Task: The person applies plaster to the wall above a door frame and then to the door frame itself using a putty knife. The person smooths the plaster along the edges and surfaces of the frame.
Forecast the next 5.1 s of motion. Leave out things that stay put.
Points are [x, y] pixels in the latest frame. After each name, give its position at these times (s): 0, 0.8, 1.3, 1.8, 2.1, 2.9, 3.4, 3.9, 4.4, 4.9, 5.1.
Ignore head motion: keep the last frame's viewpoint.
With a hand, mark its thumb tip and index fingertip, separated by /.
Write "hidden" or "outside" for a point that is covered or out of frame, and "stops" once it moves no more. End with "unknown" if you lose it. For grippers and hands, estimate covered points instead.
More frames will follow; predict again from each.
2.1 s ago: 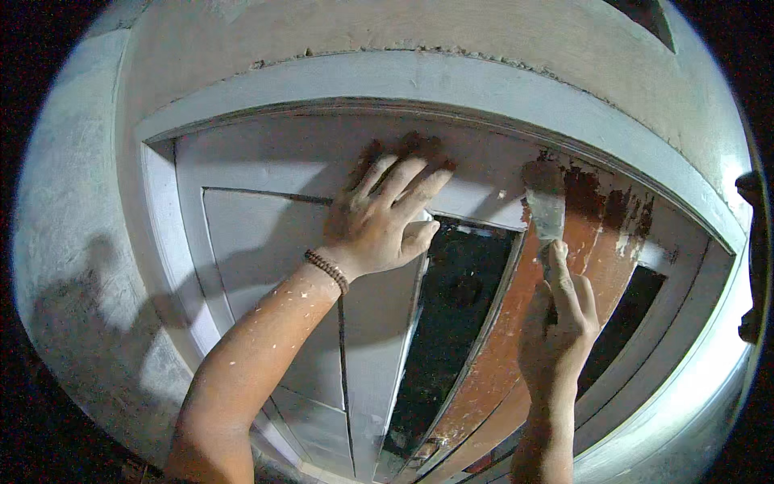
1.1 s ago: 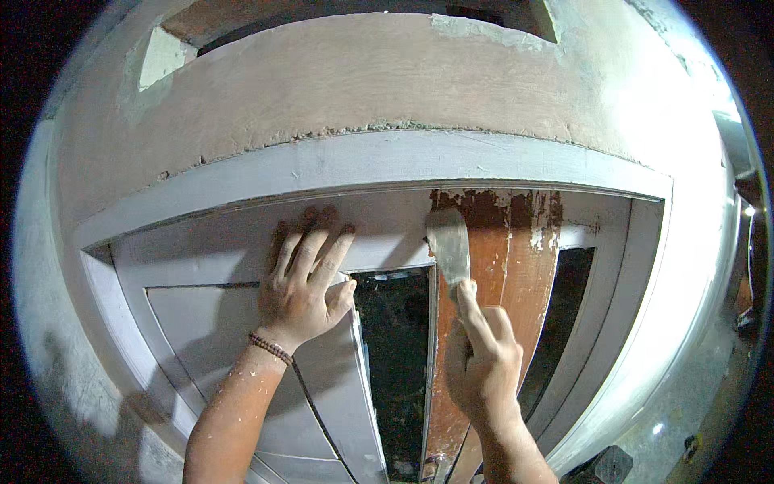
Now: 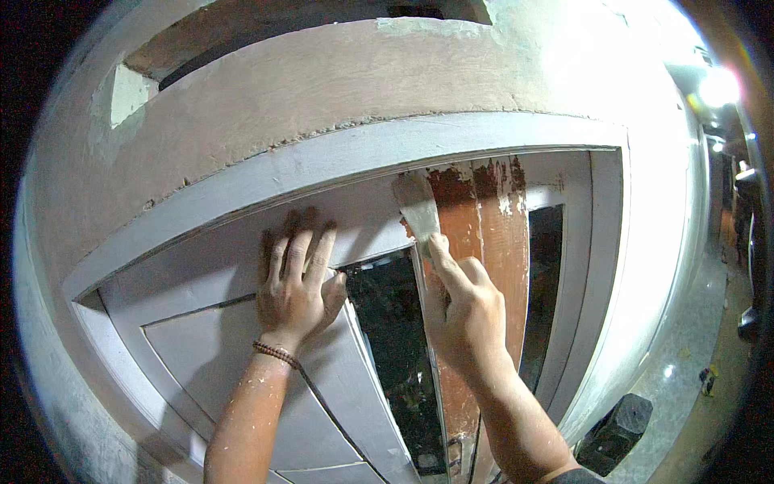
metal putty knife: [427, 234] [420, 227] [431, 269] [430, 264] [425, 248] [422, 230] [427, 263] [438, 285] [431, 267] [426, 239] [427, 269]
right hand: [436, 279]/[435, 241] [428, 269]/[426, 230] [441, 309]/[438, 275] [440, 311]/[435, 273] [441, 305]/[435, 267] [434, 277]/[433, 238] [436, 306]/[432, 271] [447, 325]/[442, 290] [449, 313]/[440, 279] [442, 293]/[438, 253] [439, 303]/[432, 265]

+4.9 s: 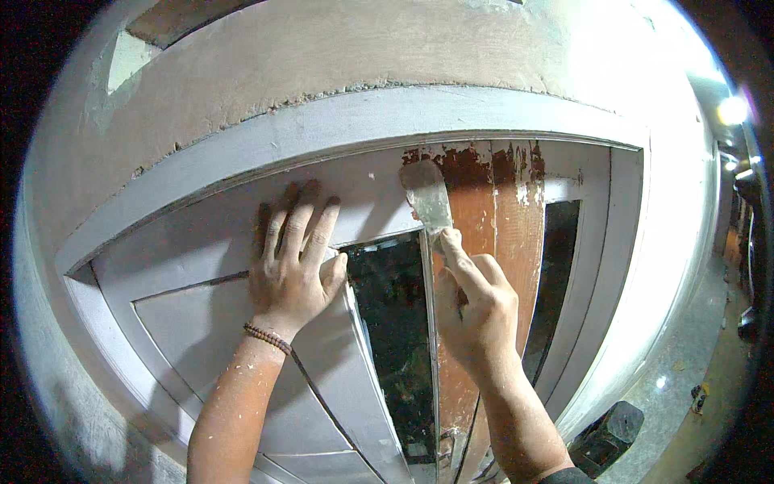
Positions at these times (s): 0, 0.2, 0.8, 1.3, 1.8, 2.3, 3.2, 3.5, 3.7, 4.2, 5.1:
metal putty knife: [437, 223] [436, 256] [429, 212] [459, 244] [480, 226] [462, 216] [440, 217] [473, 213] [428, 215] [457, 213] [418, 215]
left hand: [334, 254]/[330, 205] [338, 256]/[333, 206] [337, 251]/[333, 205] [340, 257]/[335, 207] [332, 256]/[306, 204] [328, 261]/[296, 215] stops
right hand: [450, 282]/[449, 239] [446, 293]/[442, 251] [439, 267]/[436, 224] [480, 289]/[468, 257] [516, 255]/[495, 233] [503, 240]/[473, 220] [493, 243]/[458, 223] [516, 235]/[484, 216] [480, 242]/[441, 220] [505, 236]/[477, 220] [469, 246]/[436, 220]

